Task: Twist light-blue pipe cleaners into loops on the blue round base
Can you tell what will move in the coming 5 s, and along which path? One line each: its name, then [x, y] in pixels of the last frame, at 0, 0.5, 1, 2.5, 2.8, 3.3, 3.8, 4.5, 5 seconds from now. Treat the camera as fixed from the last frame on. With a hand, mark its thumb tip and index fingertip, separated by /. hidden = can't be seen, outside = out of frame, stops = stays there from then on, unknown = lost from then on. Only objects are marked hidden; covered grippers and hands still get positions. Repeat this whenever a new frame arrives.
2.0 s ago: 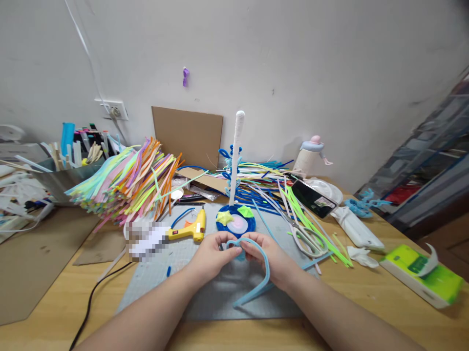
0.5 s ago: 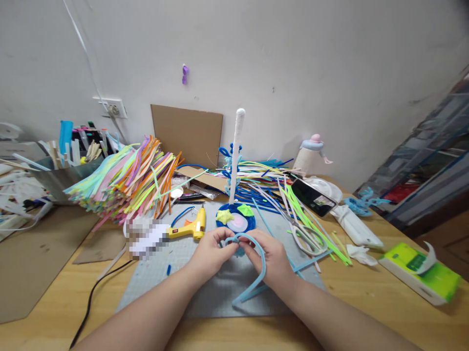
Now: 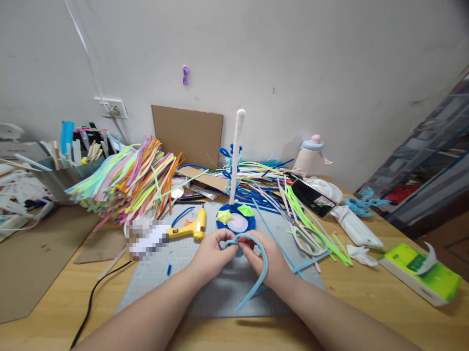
right hand: [241, 245]/[236, 243] [243, 238]/[240, 237] [240, 243]/[241, 243] [244, 249]/[236, 243] [245, 247]/[236, 245] [243, 243]/[242, 243] [244, 242]/[240, 243] [245, 244]/[238, 246] [245, 235]/[240, 238]

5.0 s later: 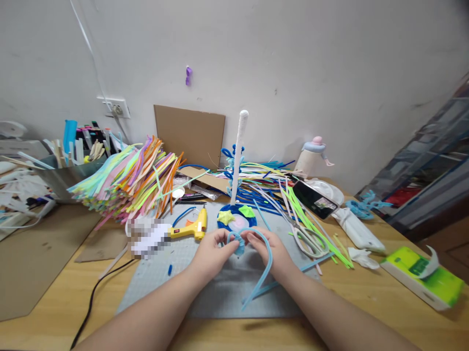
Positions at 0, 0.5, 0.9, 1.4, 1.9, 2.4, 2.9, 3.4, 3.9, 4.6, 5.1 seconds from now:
light-blue looped pipe cleaner piece: [241, 240] [241, 239] [244, 241] [246, 243] [243, 244] [243, 244] [242, 245] [241, 246] [241, 248] [245, 252] [249, 244]
left hand: [239, 241]/[236, 246] [241, 241]/[233, 245] [244, 245]/[240, 252] [245, 248]/[239, 254] [244, 250]/[236, 252] [244, 247]/[238, 250] [244, 244]/[239, 250] [245, 243]/[241, 247] [243, 243]/[238, 246] [245, 251]/[242, 255] [248, 240]/[239, 249]
right hand: [247, 236]/[241, 239] [245, 236]/[243, 245] [243, 241]/[244, 245] [248, 233]/[244, 237] [247, 234]/[246, 239] [245, 240]/[244, 241] [245, 238]/[244, 239] [247, 237]/[245, 240] [244, 249]/[242, 251] [249, 248]/[250, 249] [255, 243]/[254, 242]

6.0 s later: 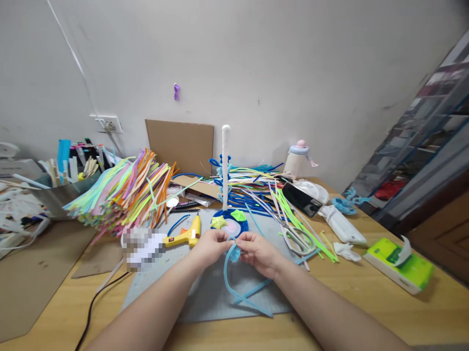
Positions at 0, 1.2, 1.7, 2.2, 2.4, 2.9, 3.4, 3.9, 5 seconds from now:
light-blue looped pipe cleaner piece: [234, 252] [238, 242] [240, 238] [234, 232] [230, 232] [217, 227] [214, 235] [221, 236] [217, 252]
left hand: [236, 242]/[230, 247] [225, 233]/[226, 227] [237, 247]/[237, 233] [231, 235]/[230, 235] [227, 232]/[226, 227] [216, 227]/[214, 223] [218, 229]/[217, 224] [224, 236]/[224, 228] [223, 236]/[223, 241]
right hand: [236, 241]/[240, 244] [242, 232]/[245, 236] [240, 237]/[238, 237] [244, 242]/[246, 222] [246, 247]/[236, 242] [236, 282]/[227, 281] [245, 290]/[231, 286] [229, 276]/[225, 278] [246, 267]/[252, 279]

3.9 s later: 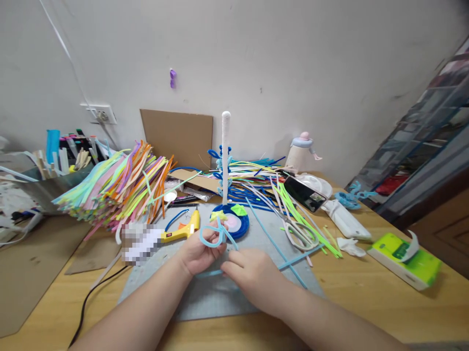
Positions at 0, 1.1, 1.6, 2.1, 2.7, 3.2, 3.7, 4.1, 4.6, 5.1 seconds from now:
light-blue looped pipe cleaner piece: [221, 232] [216, 249] [222, 239] [228, 241] [221, 231] [221, 232] [223, 235] [223, 241] [230, 238] [230, 235]
left hand: [223, 231]/[223, 223] [222, 232]/[223, 237] [225, 229]/[224, 228] [229, 232]/[227, 231] [222, 227]/[217, 231] [224, 228]/[223, 232] unknown
right hand: [229, 274]/[225, 275] [248, 265]/[255, 278] [243, 251]/[240, 237] [241, 248]/[235, 252] [238, 246]/[234, 248] [240, 241]/[235, 233] [239, 245]/[234, 238] [241, 247]/[236, 247] [241, 240]/[240, 239] [240, 242]/[236, 244]

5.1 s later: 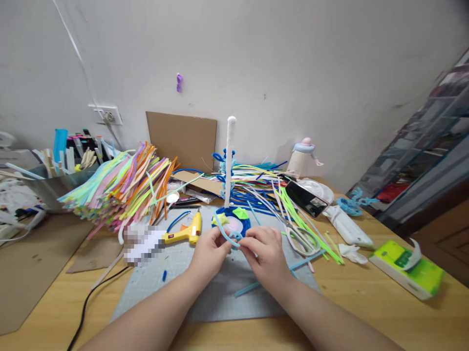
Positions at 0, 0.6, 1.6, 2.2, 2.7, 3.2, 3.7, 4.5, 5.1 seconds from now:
left hand: [237, 241]/[234, 238] [234, 232]/[228, 233] [238, 238]/[239, 239] [238, 237]/[239, 236] [240, 241]/[240, 242] [243, 246]/[243, 249] [240, 242]/[238, 245] [241, 245]/[241, 238] [243, 247]/[240, 243]
right hand: [243, 245]/[239, 247] [247, 243]/[244, 245] [244, 237]/[243, 237] [246, 237]/[245, 239] [250, 231]/[250, 234] [252, 229]/[249, 233] [251, 229]/[252, 235] [254, 226]/[253, 229] [247, 232]/[248, 237]

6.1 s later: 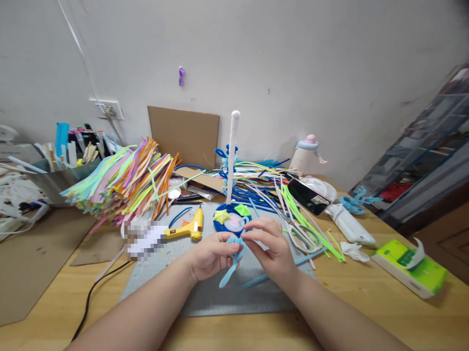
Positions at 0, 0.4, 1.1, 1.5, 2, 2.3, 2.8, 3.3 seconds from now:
light-blue looped pipe cleaner piece: [235, 249] [239, 253] [239, 246] [238, 242] [234, 237] [232, 234] [236, 246] [235, 247]
left hand: [241, 247]/[240, 247] [242, 254]/[240, 244] [240, 244]/[237, 238] [240, 235]/[238, 236] [236, 231]/[237, 229] [231, 227]/[231, 225] [245, 246]/[239, 239] [245, 249]/[237, 241]
right hand: [249, 240]/[244, 239] [250, 245]/[243, 245] [248, 249]/[240, 242] [244, 242]/[239, 243] stops

